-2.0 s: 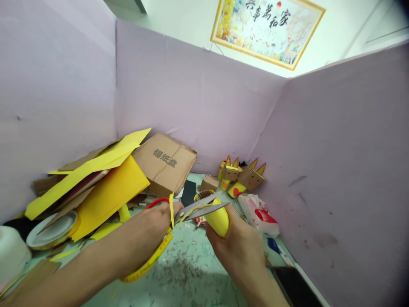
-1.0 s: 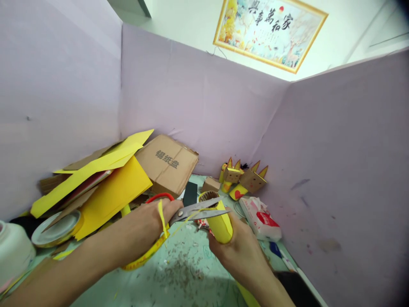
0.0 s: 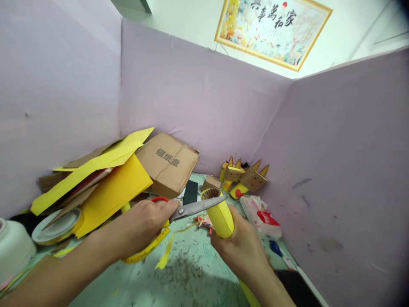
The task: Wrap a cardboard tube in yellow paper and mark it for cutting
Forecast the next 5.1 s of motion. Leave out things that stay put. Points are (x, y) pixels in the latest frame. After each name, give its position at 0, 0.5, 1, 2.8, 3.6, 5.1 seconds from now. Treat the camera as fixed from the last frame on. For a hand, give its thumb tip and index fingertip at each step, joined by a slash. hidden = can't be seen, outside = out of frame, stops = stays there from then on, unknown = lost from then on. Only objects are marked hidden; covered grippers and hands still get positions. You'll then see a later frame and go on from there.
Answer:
yellow paper-wrapped cardboard tube: (222, 222) (236, 252) (223, 235) (171, 248) (169, 221) hidden
scissors with red and yellow handles: (178, 211) (144, 210) (151, 216) stops
small cardboard box: (212, 183) (212, 183) (212, 183) (212, 183) (212, 183) (179, 216)
left hand: (163, 218)/(174, 221) (134, 217)/(139, 218) (154, 220)/(160, 201) unknown
right hand: (220, 234)/(215, 218) (225, 261)/(214, 236) (209, 248)/(208, 234) (230, 236)/(224, 244) (221, 232)/(208, 242) (182, 234)/(175, 209)

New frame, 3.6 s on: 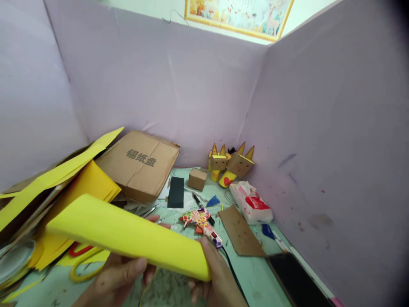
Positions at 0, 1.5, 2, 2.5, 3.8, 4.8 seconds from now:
yellow paper-wrapped cardboard tube: (131, 236) hidden hidden (52, 139) (263, 202) (244, 207)
small cardboard box: (197, 179) (149, 226) (130, 235) (135, 229) (148, 232) outside
right hand: (199, 234)/(189, 245) (152, 246)/(144, 218) (124, 254)/(124, 215) (178, 220)/(173, 216) (228, 233)/(232, 225) (213, 242)/(224, 226)

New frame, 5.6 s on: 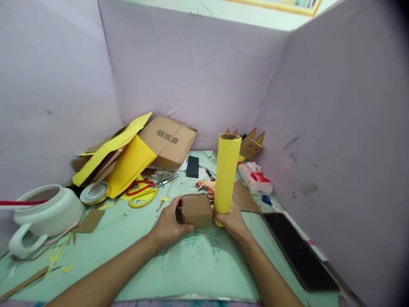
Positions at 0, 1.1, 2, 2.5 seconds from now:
yellow paper-wrapped cardboard tube: (226, 177) (227, 182) (236, 181) (245, 187)
small cardboard box: (196, 210) (200, 213) (191, 188) (209, 155)
left hand: (192, 227)/(189, 199) (194, 231)/(194, 204) (190, 201)/(181, 182) (207, 154)/(202, 151)
right hand: (210, 211)/(212, 197) (209, 224)/(207, 201) (224, 196)/(223, 195) (245, 192)/(232, 196)

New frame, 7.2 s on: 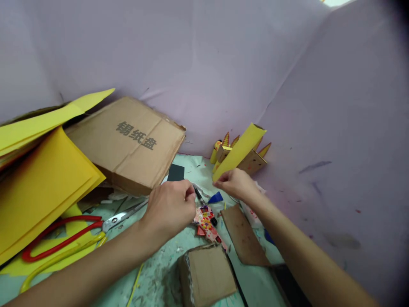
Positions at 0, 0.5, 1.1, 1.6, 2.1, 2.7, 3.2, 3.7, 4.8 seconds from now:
black marker: (199, 196) (197, 187) (211, 189) (197, 163) (204, 164) (203, 163) (203, 163) (203, 163) (197, 164)
left hand: (190, 195)/(192, 201) (186, 187)/(189, 192) (216, 187)/(221, 179) (205, 160)/(204, 163) (211, 159)/(212, 162) (210, 157)/(212, 160) (211, 158)/(212, 161) (210, 158)/(212, 161) (204, 158)/(208, 162)
right hand: (216, 183)/(220, 186) (197, 185)/(201, 184) (212, 166)/(218, 178) (245, 136)/(254, 116) (238, 140)/(244, 124) stops

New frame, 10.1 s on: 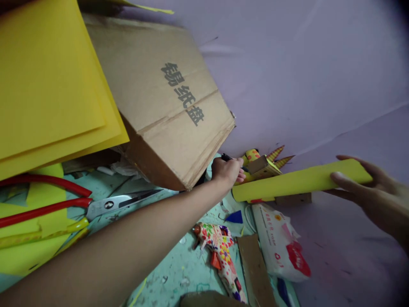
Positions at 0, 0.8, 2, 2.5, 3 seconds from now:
yellow paper-wrapped cardboard tube: hidden (310, 187) (358, 173) (320, 173) (297, 173)
black marker: (229, 159) (228, 161) (380, 129) (279, 134) (272, 145)
left hand: (243, 157)/(243, 163) (240, 155)/(236, 157) outside/(402, 134) (292, 146)/(300, 132) (280, 150)/(287, 155)

